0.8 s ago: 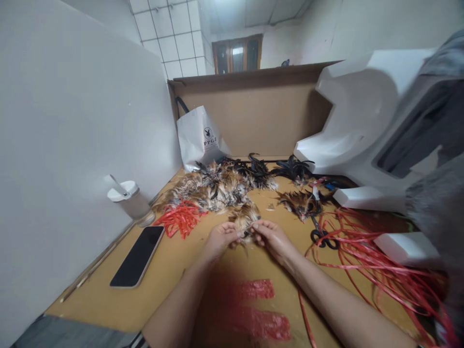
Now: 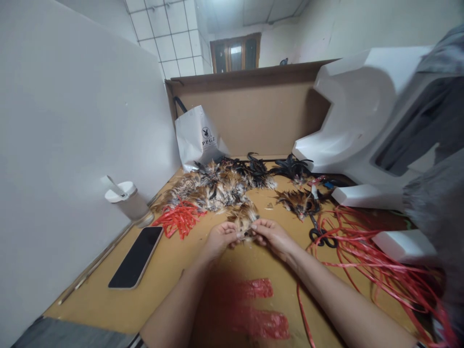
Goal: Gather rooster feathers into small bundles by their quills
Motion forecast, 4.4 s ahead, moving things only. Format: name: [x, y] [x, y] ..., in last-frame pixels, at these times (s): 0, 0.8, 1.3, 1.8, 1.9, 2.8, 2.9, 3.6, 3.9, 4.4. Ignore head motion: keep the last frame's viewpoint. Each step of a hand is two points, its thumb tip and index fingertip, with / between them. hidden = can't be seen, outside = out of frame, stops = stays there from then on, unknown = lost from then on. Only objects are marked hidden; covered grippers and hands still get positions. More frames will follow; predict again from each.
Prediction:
left hand: [242, 234]/[239, 231] [235, 226]/[234, 225] [236, 228]/[235, 225] [241, 232]/[238, 231] [241, 232]/[239, 231] [247, 235]/[240, 222] [245, 234]/[241, 223] [245, 233]/[236, 216] [244, 233]/[237, 216] [243, 232]/[240, 219]
right hand: [252, 225]/[255, 232] [258, 229]/[261, 238] [243, 236]/[242, 237] [251, 234]/[244, 235] [252, 234]/[244, 233] [246, 231]/[246, 235] [247, 230]/[248, 236] [245, 233]/[249, 241] stops

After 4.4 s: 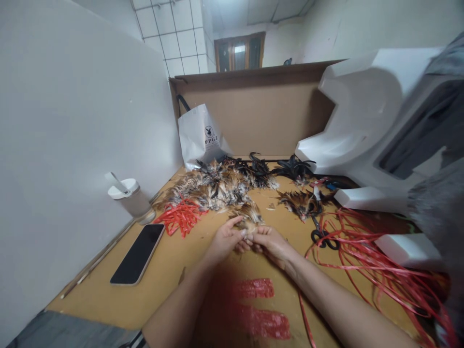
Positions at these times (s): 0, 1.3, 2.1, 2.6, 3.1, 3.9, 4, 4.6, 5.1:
small bundle of golden-brown rooster feathers: [248, 229] [246, 227] [241, 221] [245, 223] [248, 223] [247, 225] [247, 226] [250, 224] [247, 226]
left hand: [245, 231]/[242, 218] [246, 238]/[246, 238] [240, 228]/[238, 218] [245, 232]/[244, 230] [247, 234]/[246, 234] [247, 233]/[244, 230] [247, 233]/[243, 230] [251, 238]/[254, 240] [252, 241]/[254, 249]
right hand: [248, 236]/[251, 243] [249, 235]/[251, 238] [257, 225]/[261, 232] [253, 228]/[255, 233] [251, 230]/[251, 236] [254, 225]/[255, 232] [254, 225]/[254, 233] [252, 229]/[257, 236] [249, 234]/[254, 240]

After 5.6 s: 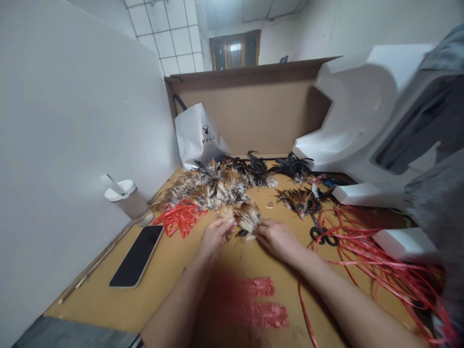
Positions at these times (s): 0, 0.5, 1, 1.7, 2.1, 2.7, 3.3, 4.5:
small bundle of golden-brown rooster feathers: [228, 215] [230, 216] [233, 216] [242, 220] [244, 221] [246, 221] [246, 222] [224, 214]
left hand: [233, 221]/[234, 222] [235, 223]/[236, 224] [238, 226]/[240, 228] [243, 230]/[245, 231] [245, 232]/[246, 235] [247, 233]/[249, 236] [250, 238]/[251, 241] [230, 221]/[230, 220]

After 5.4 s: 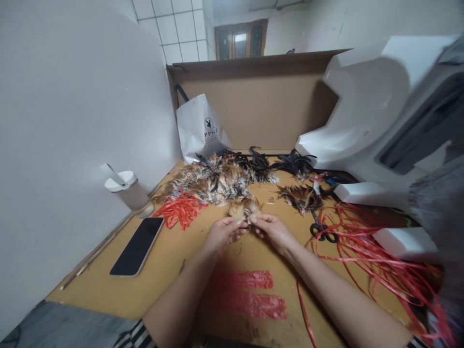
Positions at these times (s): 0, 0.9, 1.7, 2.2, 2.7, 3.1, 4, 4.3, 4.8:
small bundle of golden-brown rooster feathers: [237, 212] [244, 213] [246, 216] [231, 209] [227, 208] [231, 209] [242, 214] stops
left hand: [241, 221]/[243, 222] [246, 225]/[246, 228] [248, 230]/[249, 233] [236, 217]/[237, 220] [234, 215]/[234, 217] [236, 217]/[236, 218] [245, 226]/[247, 228] stops
right hand: [252, 219]/[250, 223] [249, 221]/[251, 225] [248, 224]/[249, 228] [251, 220]/[252, 222] [250, 225]/[251, 228] [253, 218]/[254, 221] [248, 227]/[248, 224] stops

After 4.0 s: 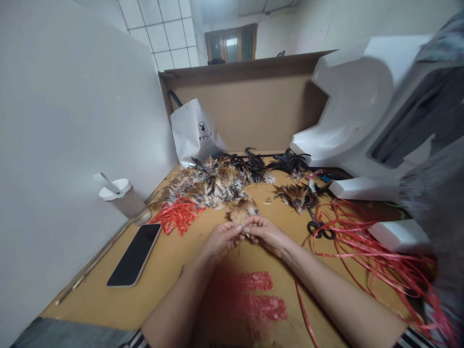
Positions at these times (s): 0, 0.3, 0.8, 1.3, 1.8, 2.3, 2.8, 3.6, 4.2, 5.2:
right hand: [244, 229]/[245, 226] [246, 228]/[247, 230] [246, 231]/[248, 229] [246, 225]/[248, 225] [249, 225]/[251, 226] [253, 220]/[254, 221] [248, 227]/[246, 226] [247, 230]/[244, 229] [249, 230]/[245, 228] [248, 223]/[252, 227]

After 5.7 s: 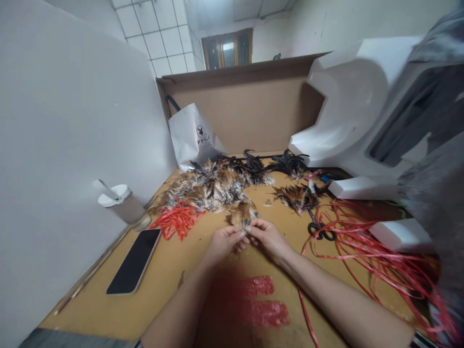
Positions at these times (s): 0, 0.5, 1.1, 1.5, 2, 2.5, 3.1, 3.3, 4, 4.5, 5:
small bundle of golden-brown rooster feathers: [240, 220] [240, 222] [242, 225] [243, 224] [238, 223] [226, 217] [222, 215] [223, 216] [230, 216] [237, 219] [237, 219]
left hand: [245, 233]/[246, 239] [247, 236]/[248, 240] [248, 240]/[249, 244] [249, 239]/[250, 244] [243, 232]/[248, 233] [233, 223]/[234, 221] [229, 223]/[230, 220] [231, 224]/[232, 221] [236, 226]/[237, 224] [241, 231]/[243, 229] [241, 230]/[244, 231]
right hand: [247, 227]/[251, 231] [245, 230]/[249, 233] [245, 234]/[246, 237] [246, 232]/[248, 237] [246, 236]/[246, 236] [254, 223]/[251, 222] [253, 224]/[252, 229] [248, 227]/[250, 230] [252, 220]/[256, 223] [246, 224]/[247, 227] [247, 224]/[251, 229]

